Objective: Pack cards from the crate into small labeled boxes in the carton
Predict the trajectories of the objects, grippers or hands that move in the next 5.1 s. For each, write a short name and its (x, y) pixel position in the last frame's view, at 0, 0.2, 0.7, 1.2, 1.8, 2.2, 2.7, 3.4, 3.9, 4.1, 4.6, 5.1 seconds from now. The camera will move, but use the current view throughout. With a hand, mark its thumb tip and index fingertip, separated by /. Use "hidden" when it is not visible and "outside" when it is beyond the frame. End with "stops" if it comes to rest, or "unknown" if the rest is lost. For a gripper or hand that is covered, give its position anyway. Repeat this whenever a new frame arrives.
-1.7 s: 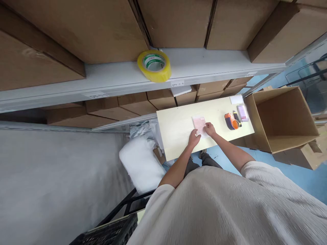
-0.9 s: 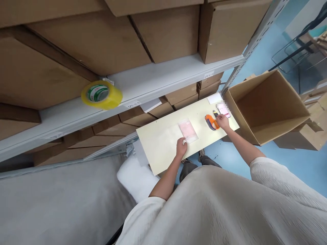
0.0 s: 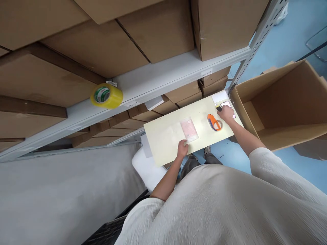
black and yellow utility knife: (220, 109) (214, 107) (190, 132) (180, 138) (179, 132) (178, 129) (176, 131) (178, 136) (180, 141) (181, 143) (184, 149) (185, 154)
left hand: (186, 145)/(187, 141) (185, 145)/(186, 141) (178, 149)/(179, 145) (174, 144)/(176, 140) (176, 135)/(177, 127) (177, 135)/(176, 125) (176, 136)/(175, 124) (176, 137)/(175, 124) (175, 138)/(177, 133) (177, 142)/(177, 133) stops
right hand: (219, 112)/(222, 110) (212, 108)/(215, 106) (187, 131)/(188, 131) (177, 136)/(183, 138) (180, 134)/(181, 135) (178, 132)/(181, 132) (177, 134)/(180, 133) (179, 140)/(182, 139) (181, 146)/(184, 145) (182, 148)/(184, 146) (185, 154)/(187, 153) (186, 160)/(189, 159)

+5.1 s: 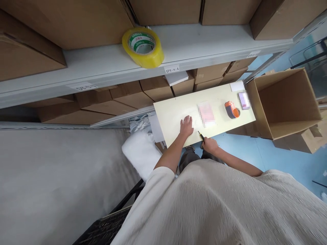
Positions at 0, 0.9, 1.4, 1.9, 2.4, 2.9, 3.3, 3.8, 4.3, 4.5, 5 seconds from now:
black and yellow utility knife: (202, 137) (224, 93) (234, 40) (224, 41) (226, 38) stops
left hand: (193, 128)/(192, 116) (191, 128)/(192, 116) (190, 128)/(190, 117) (189, 128)/(190, 116) (189, 120)/(187, 113) (191, 116)/(186, 108) (191, 116)/(184, 109) (190, 116)/(183, 110) (189, 117)/(182, 111) (190, 120)/(183, 114) (188, 124)/(181, 117)
right hand: (204, 142)/(205, 142) (225, 99)/(222, 99) (236, 50)/(230, 44) (229, 46)/(224, 38) (201, 112)/(195, 108) (194, 115)/(192, 107) (193, 116)/(193, 107) (193, 116)/(193, 107) (194, 115)/(193, 106) (195, 115)/(193, 106) (196, 120)/(194, 112)

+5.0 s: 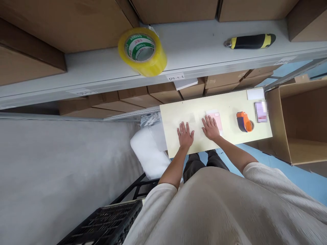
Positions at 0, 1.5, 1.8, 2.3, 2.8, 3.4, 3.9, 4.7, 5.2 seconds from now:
thin white foam offcut: (184, 127) (160, 139) (141, 154) (143, 148) (149, 141) (150, 138) hidden hidden hidden
left hand: (193, 131)/(187, 122) (159, 149)/(151, 143) (138, 163)/(122, 160) (139, 163)/(126, 160) (148, 153)/(139, 150) (154, 147)/(148, 142) (165, 135)/(158, 127) (210, 131)/(210, 123) (207, 133)/(209, 128)
right hand: (203, 128)/(202, 119) (191, 139)/(187, 132) (180, 144)/(176, 137) (173, 144)/(170, 137) (177, 141)/(172, 133) (180, 138)/(178, 131) (206, 133)/(203, 126) (220, 126)/(220, 121) (217, 122)/(217, 119)

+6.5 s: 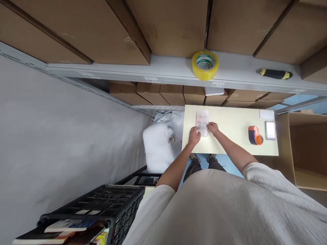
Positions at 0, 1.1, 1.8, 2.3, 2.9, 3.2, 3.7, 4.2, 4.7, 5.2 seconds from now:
pink card pack: (202, 122) (191, 120) (196, 120) stops
thin white foam wrapping sheet: (202, 124) (191, 121) (196, 121) stops
left hand: (198, 133)/(199, 127) (190, 135)/(190, 128) (199, 144)/(198, 137) (191, 172)/(186, 165) outside outside outside unknown
right hand: (206, 126)/(207, 126) (202, 127)/(201, 126) (215, 135)/(213, 134) (193, 155)/(191, 156) outside outside outside outside unknown

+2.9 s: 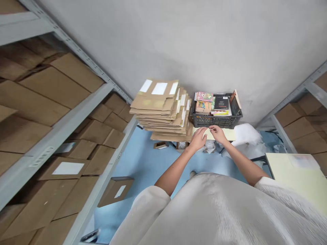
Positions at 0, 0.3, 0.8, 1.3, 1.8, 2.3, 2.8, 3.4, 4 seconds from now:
small cardboard box with white labels: (156, 95) (156, 95) (161, 96) (161, 97) (175, 91) (236, 115) (300, 163) (319, 191) (309, 194)
left hand: (205, 135)/(209, 128) (170, 119)/(175, 113) (156, 113)/(158, 104) (155, 110)/(160, 105) (166, 106)/(173, 99) (233, 126)/(241, 125) (289, 166)/(302, 173) (303, 180)/(306, 187) (291, 180)/(295, 185)
right hand: (210, 129)/(208, 128) (184, 119)/(181, 117) (162, 112)/(160, 105) (162, 110)/(160, 106) (178, 107)/(172, 99) (243, 130)/(238, 124) (300, 178)/(297, 168) (307, 195)/(308, 189) (305, 201)/(302, 197)

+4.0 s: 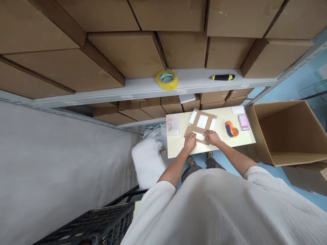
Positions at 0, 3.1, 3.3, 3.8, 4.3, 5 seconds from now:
small cardboard box with white labels: (201, 127) (204, 121) stops
right hand: (207, 136)/(204, 133) (218, 117)/(216, 118) (218, 118)/(215, 119) (218, 119)/(218, 112) (218, 120)/(212, 113) (215, 121)/(212, 114)

